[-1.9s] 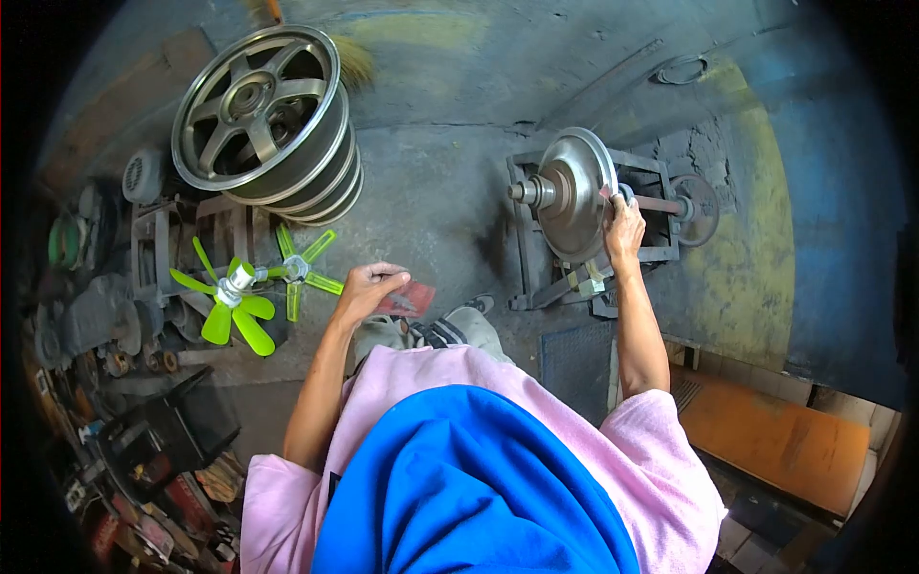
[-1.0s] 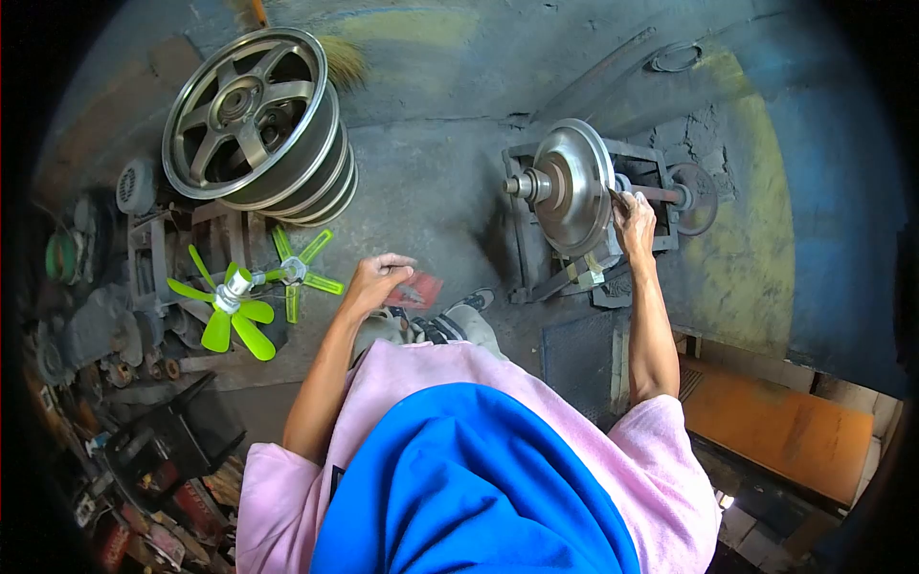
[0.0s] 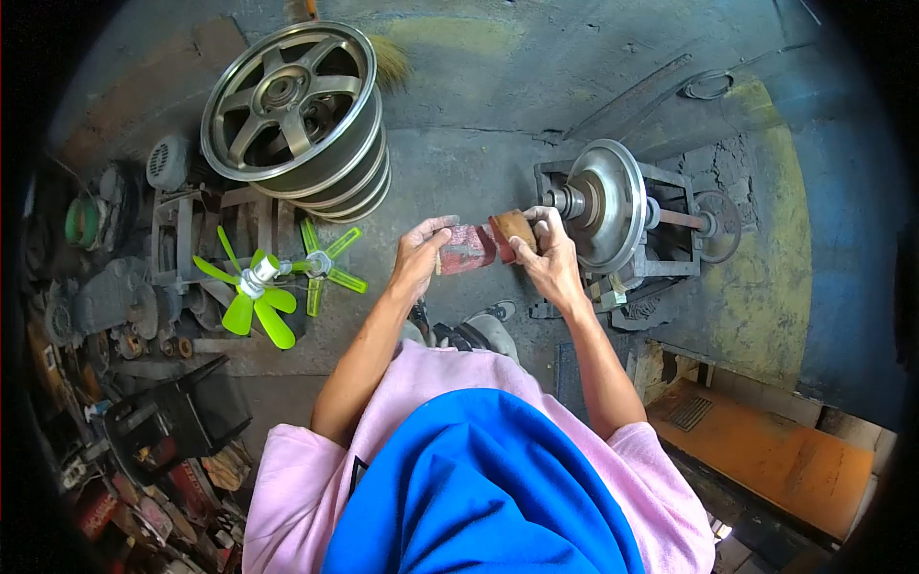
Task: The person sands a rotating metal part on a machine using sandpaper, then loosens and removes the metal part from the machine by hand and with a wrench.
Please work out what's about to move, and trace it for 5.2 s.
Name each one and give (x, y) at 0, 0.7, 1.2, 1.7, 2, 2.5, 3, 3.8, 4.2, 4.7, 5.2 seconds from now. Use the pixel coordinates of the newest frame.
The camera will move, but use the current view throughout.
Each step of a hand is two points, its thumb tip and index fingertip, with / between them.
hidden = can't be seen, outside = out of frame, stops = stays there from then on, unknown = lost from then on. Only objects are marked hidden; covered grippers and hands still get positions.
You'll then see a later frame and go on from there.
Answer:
red sandpaper sheet: (465, 250) (477, 248) (481, 250) (495, 261) (524, 257) (554, 247) (593, 197) (590, 193) (592, 194) (589, 206) (595, 224)
left hand: (451, 232)/(458, 223) (459, 239)/(463, 222) (457, 236)/(470, 225) (475, 251)/(484, 237) (505, 254)/(505, 232) (538, 242)/(539, 234) (568, 228)/(557, 212) (530, 254)/(523, 242) (524, 265)/(517, 250) (577, 229)/(577, 211) (588, 247)/(587, 248)
right hand: (517, 238)/(529, 217) (510, 242)/(521, 234) (500, 241)/(497, 235) (504, 255)/(512, 235) (520, 260)/(525, 252) (546, 263)/(547, 261) (592, 216)/(596, 209) (595, 211)/(599, 208) (599, 212)/(601, 209) (600, 212)/(591, 208) (605, 226)/(608, 224)

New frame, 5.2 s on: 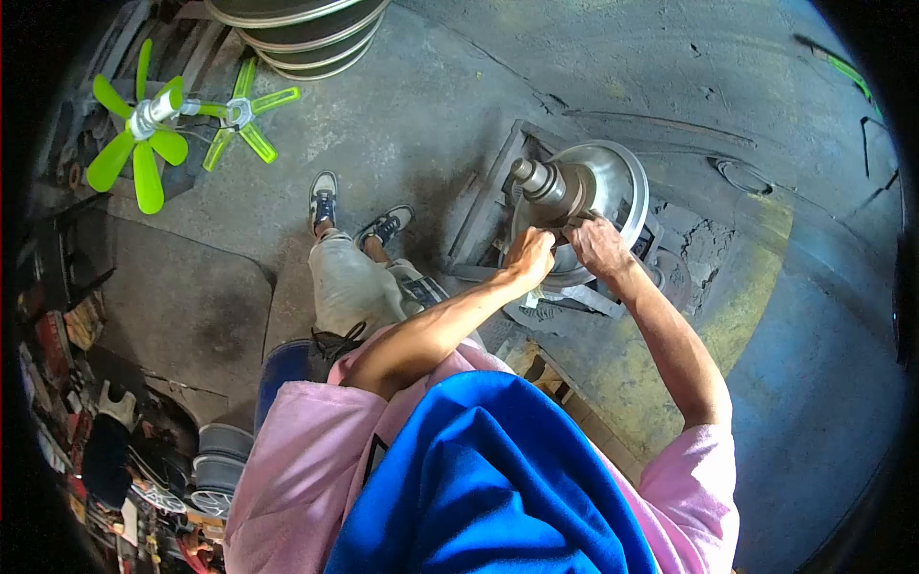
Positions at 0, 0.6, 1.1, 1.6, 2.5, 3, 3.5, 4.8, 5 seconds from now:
left hand: (541, 249)/(540, 250) (545, 250)/(550, 236) (543, 244)/(548, 234) (545, 244)/(548, 233) (547, 247)/(555, 233) (551, 245)/(559, 235) (555, 241)/(564, 231) (547, 243)/(553, 234) (543, 245)/(549, 236)
right hand: (574, 239)/(578, 238) (574, 238)/(568, 224) (570, 233)/(566, 220) (570, 231)/(567, 219) (572, 233)/(567, 216) (575, 234)/(572, 219) (579, 235)/(576, 222) (569, 230)/(567, 215) (569, 233)/(565, 216)

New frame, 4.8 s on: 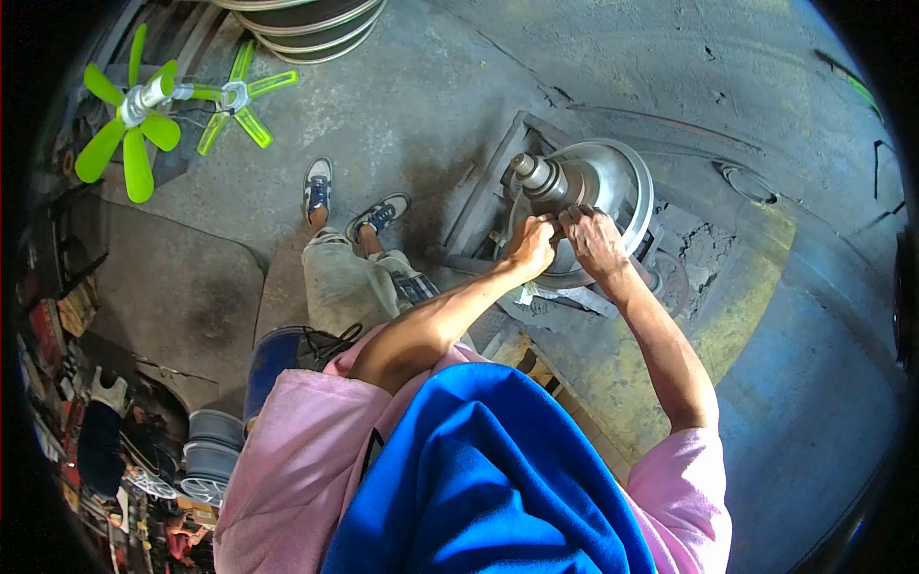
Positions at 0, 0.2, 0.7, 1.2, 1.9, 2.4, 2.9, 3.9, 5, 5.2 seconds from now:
red sandpaper sheet: (561, 220) (559, 219) (559, 220) (560, 229) (556, 224) (562, 221) (567, 220) (569, 222) (529, 252) (525, 239)
left hand: (545, 242)/(552, 234) (542, 244)/(548, 235) (542, 239)/(553, 230) (545, 255)/(553, 240) (544, 247)/(551, 233) (548, 243)/(552, 232) (554, 242)/(555, 235) (552, 242)/(563, 226) (497, 264)/(492, 246) (521, 257)/(523, 239)
right hand: (570, 231)/(567, 214) (569, 234)/(565, 216) (570, 232)/(568, 218) (571, 248)/(569, 233) (569, 234)/(566, 221) (574, 231)/(570, 216) (580, 230)/(575, 214) (581, 233)/(575, 214) (537, 281)/(542, 264) (529, 272)/(547, 253)

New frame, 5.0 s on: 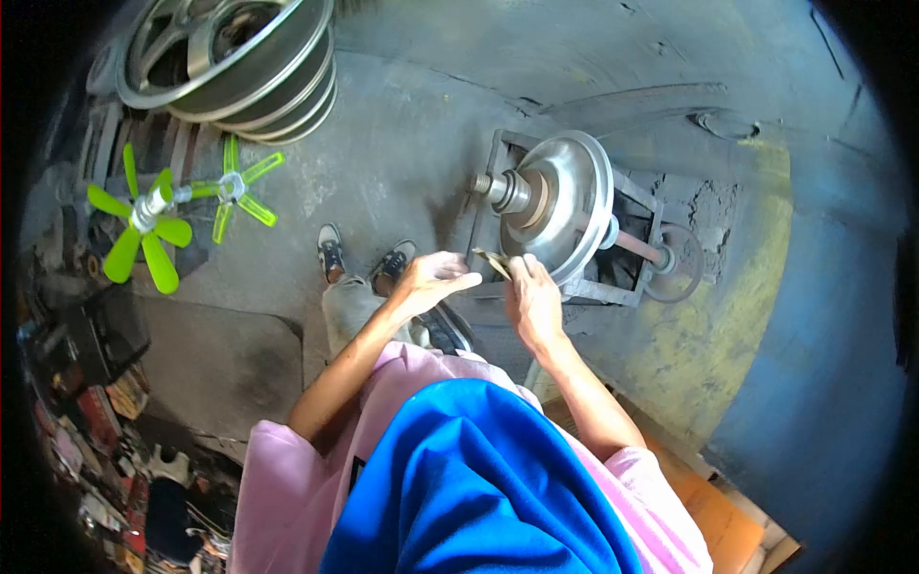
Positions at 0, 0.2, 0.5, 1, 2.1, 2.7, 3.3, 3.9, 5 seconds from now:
red sandpaper sheet: (494, 263) (479, 252) (483, 268) (560, 210) (551, 199) (573, 211) (577, 213) (581, 214) (582, 227)
left hand: (470, 281)/(467, 266) (479, 269)/(484, 253) (475, 267)/(486, 255) (368, 225)/(373, 211) (276, 244)/(275, 235) (273, 239)/(275, 232) (283, 240)/(284, 231) (288, 238)/(290, 232) (290, 243)/(291, 235)
right hand: (510, 287)/(509, 270) (489, 281)/(501, 258) (485, 297)/(488, 290) (548, 229)/(556, 222) (544, 222)/(550, 214) (559, 229)/(564, 229) unknown

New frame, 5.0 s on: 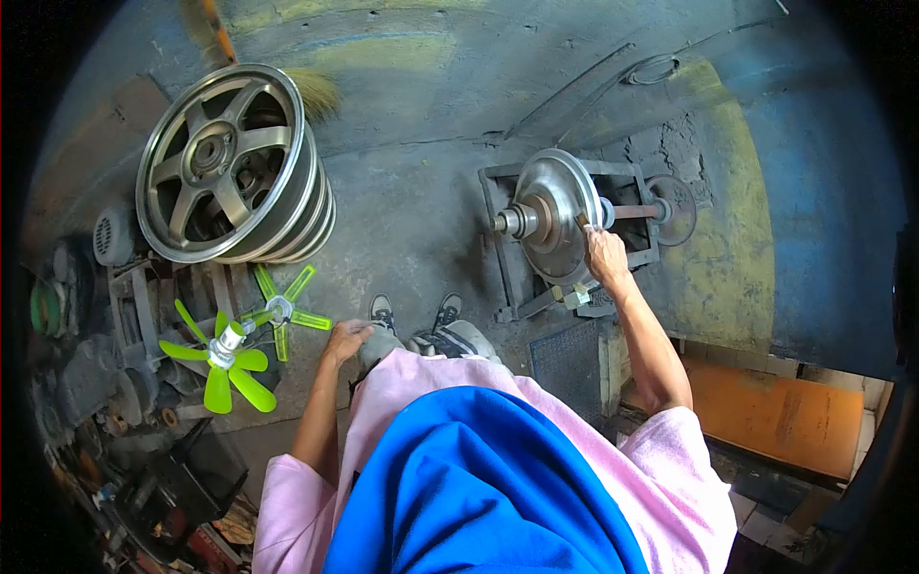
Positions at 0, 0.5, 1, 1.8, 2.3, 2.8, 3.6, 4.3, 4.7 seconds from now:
red sandpaper sheet: (583, 221) (583, 220) (583, 218) (592, 211) (592, 206) (593, 208) (593, 190) (602, 231) (599, 264)
left hand: (371, 329)/(367, 324) (369, 335)/(365, 330) (370, 337)/(366, 334) (376, 343)/(372, 343) (382, 343)/(375, 340) (381, 346)/(377, 343) (385, 339)/(381, 332) (495, 246)/(490, 229) (587, 294)/(595, 272)
right hand: (592, 236)/(591, 232) (585, 236)/(587, 237) (587, 235)/(588, 236) (591, 237)/(592, 229) (593, 224)/(594, 217) (604, 227)/(598, 217) (604, 207)/(601, 199) (614, 254)/(610, 237) (598, 293)/(602, 269)

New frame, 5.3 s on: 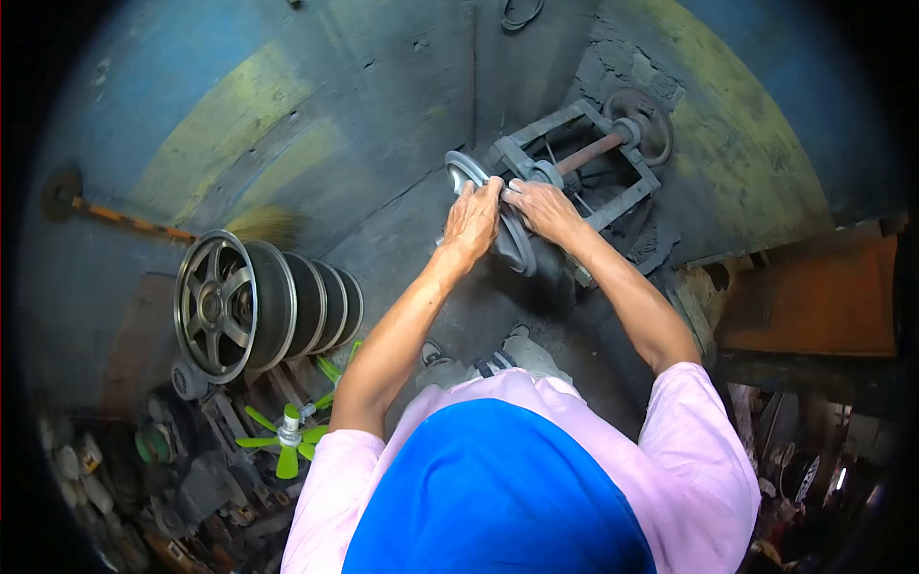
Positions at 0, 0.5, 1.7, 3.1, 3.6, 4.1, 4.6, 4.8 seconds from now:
red sandpaper sheet: (501, 191) (479, 183) (496, 185) (512, 204) (528, 264) (513, 177) (506, 171) (502, 171)
left hand: (493, 208)/(495, 190) (485, 197)/(475, 184) (487, 196)/(486, 183) (501, 219)/(510, 212) (517, 287)/(520, 279) (496, 215)/(513, 182) (497, 196)/(508, 177) (488, 192)/(504, 176)
right hand: (519, 205)/(516, 200) (502, 188)/(500, 186) (512, 195)/(509, 189) (532, 216)/(528, 213) (561, 294)/(547, 272) (591, 305)/(598, 299) (582, 274)/(581, 280) (577, 275)/(583, 285)

